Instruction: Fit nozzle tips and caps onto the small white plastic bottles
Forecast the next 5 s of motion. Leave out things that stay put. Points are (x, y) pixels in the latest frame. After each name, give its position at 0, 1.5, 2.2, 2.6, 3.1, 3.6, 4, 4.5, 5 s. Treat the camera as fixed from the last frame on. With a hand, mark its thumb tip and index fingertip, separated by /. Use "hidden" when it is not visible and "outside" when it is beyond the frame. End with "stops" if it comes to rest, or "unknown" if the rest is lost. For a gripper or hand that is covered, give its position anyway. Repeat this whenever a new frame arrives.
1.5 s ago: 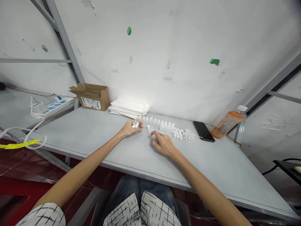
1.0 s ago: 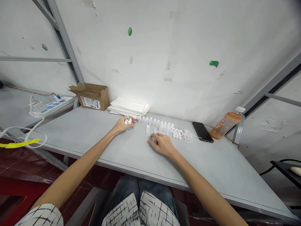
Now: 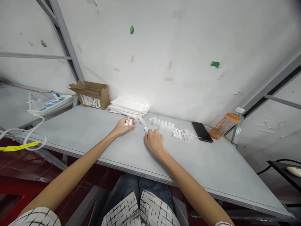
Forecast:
small white plastic dropper bottle: (146, 130) (150, 134) (159, 133) (165, 125) (162, 133) stops
left hand: (136, 127)/(135, 120) (135, 132)/(127, 137) (149, 131)/(142, 141) (166, 125)/(165, 125) (168, 134)/(166, 133) (166, 130)/(164, 127) (165, 131)/(165, 128) (166, 132)/(165, 130) (167, 129)/(164, 133)
right hand: (148, 133)/(150, 134) (149, 138)/(147, 137) (155, 134)/(158, 129) (162, 131)/(167, 125) (164, 127)/(167, 133) (170, 125)/(169, 127) (167, 126)/(169, 135) (166, 126)/(168, 136) (165, 127)/(166, 132)

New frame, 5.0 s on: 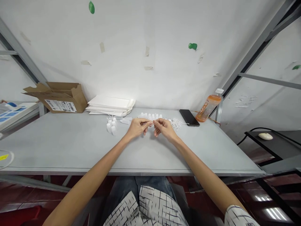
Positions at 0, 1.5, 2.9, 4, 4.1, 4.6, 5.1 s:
right hand: (152, 120)/(154, 125) (154, 119)/(155, 123) (159, 116)/(159, 119) (166, 130)/(162, 127) (166, 130)/(162, 127) (154, 121)/(154, 125) (153, 126)/(152, 129)

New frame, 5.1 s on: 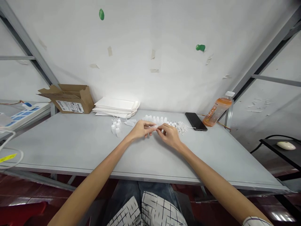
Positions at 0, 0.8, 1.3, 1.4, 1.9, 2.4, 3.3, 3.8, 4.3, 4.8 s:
small white plastic dropper bottle: (153, 127) (156, 127) (158, 127) (156, 125) (149, 119) (146, 118) (149, 123) hidden hidden hidden
left hand: (159, 128)/(157, 127) (161, 128)/(160, 131) (163, 127)/(162, 130) (160, 125)/(159, 127) (152, 121)/(149, 118) (152, 121)/(148, 117) (150, 126)/(148, 127) (144, 124)/(144, 124) (118, 129)/(118, 125) (123, 122)/(123, 122)
right hand: (157, 129)/(157, 132) (165, 125)/(164, 128) (169, 123)/(168, 125) (177, 119)/(175, 123) (185, 122)/(185, 123) (184, 125)/(183, 126) (184, 122)/(185, 125) stops

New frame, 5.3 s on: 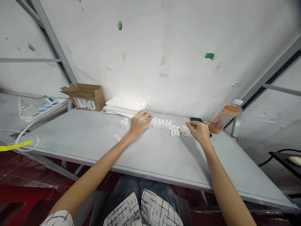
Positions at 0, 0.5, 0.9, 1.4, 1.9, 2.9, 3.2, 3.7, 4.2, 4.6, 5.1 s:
small white plastic dropper bottle: (147, 121) (162, 127) (161, 129) (163, 127) (161, 134) (161, 130) (160, 131) (159, 130) (160, 127) stops
left hand: (152, 116)/(152, 118) (163, 123)/(162, 126) (163, 122)/(160, 123) (166, 129)/(165, 127) (167, 130)/(168, 133) (166, 129)/(163, 129) (165, 128)/(162, 130) (163, 123)/(161, 128) (164, 127)/(163, 127) (164, 128)/(159, 130) (164, 129)/(163, 126)
right hand: (187, 122)/(187, 126) (176, 123)/(175, 128) (161, 133)/(164, 138) (161, 132)/(165, 137) (166, 127)/(169, 135) (166, 127)/(169, 135) (165, 129)/(166, 136) (164, 130)/(165, 134) (167, 126)/(166, 133) (166, 127)/(166, 134) (167, 125)/(167, 131)

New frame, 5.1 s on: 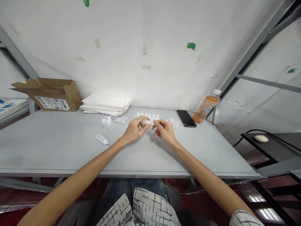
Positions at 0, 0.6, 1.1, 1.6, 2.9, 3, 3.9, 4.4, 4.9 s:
small white plastic dropper bottle: (147, 122) (147, 124) (148, 124) (148, 125) (140, 118) (140, 118) (146, 125) stops
left hand: (151, 124)/(150, 122) (149, 120)/(144, 130) (149, 119)/(142, 132) (150, 122)/(149, 126) (145, 115)/(140, 125) (145, 115)/(140, 125) (150, 126)/(150, 126) stops
right hand: (154, 120)/(154, 126) (153, 122)/(153, 124) (151, 125)/(153, 124) (153, 123)/(154, 123) (164, 131)/(163, 131) (163, 130)/(162, 130) (151, 127)/(151, 127) (151, 128)/(150, 127) (153, 127)/(152, 126)

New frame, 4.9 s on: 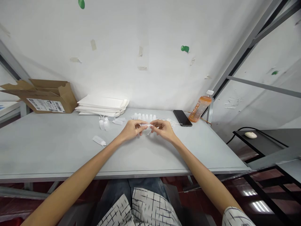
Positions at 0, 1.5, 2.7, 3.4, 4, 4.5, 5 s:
small white plastic dropper bottle: (145, 126) (147, 129) (145, 125) (145, 125) (144, 124) (143, 122) (141, 121)
left hand: (149, 127)/(149, 127) (150, 130)/(151, 129) (149, 124)/(145, 131) (149, 122)/(141, 131) (148, 122)/(142, 130) (147, 121)/(141, 129) (146, 121)/(146, 121)
right hand: (150, 127)/(149, 126) (153, 129)/(150, 129) (152, 125)/(147, 125) (149, 124)/(146, 124) (150, 123)/(149, 123) (155, 118)/(156, 120) (176, 114)/(176, 114)

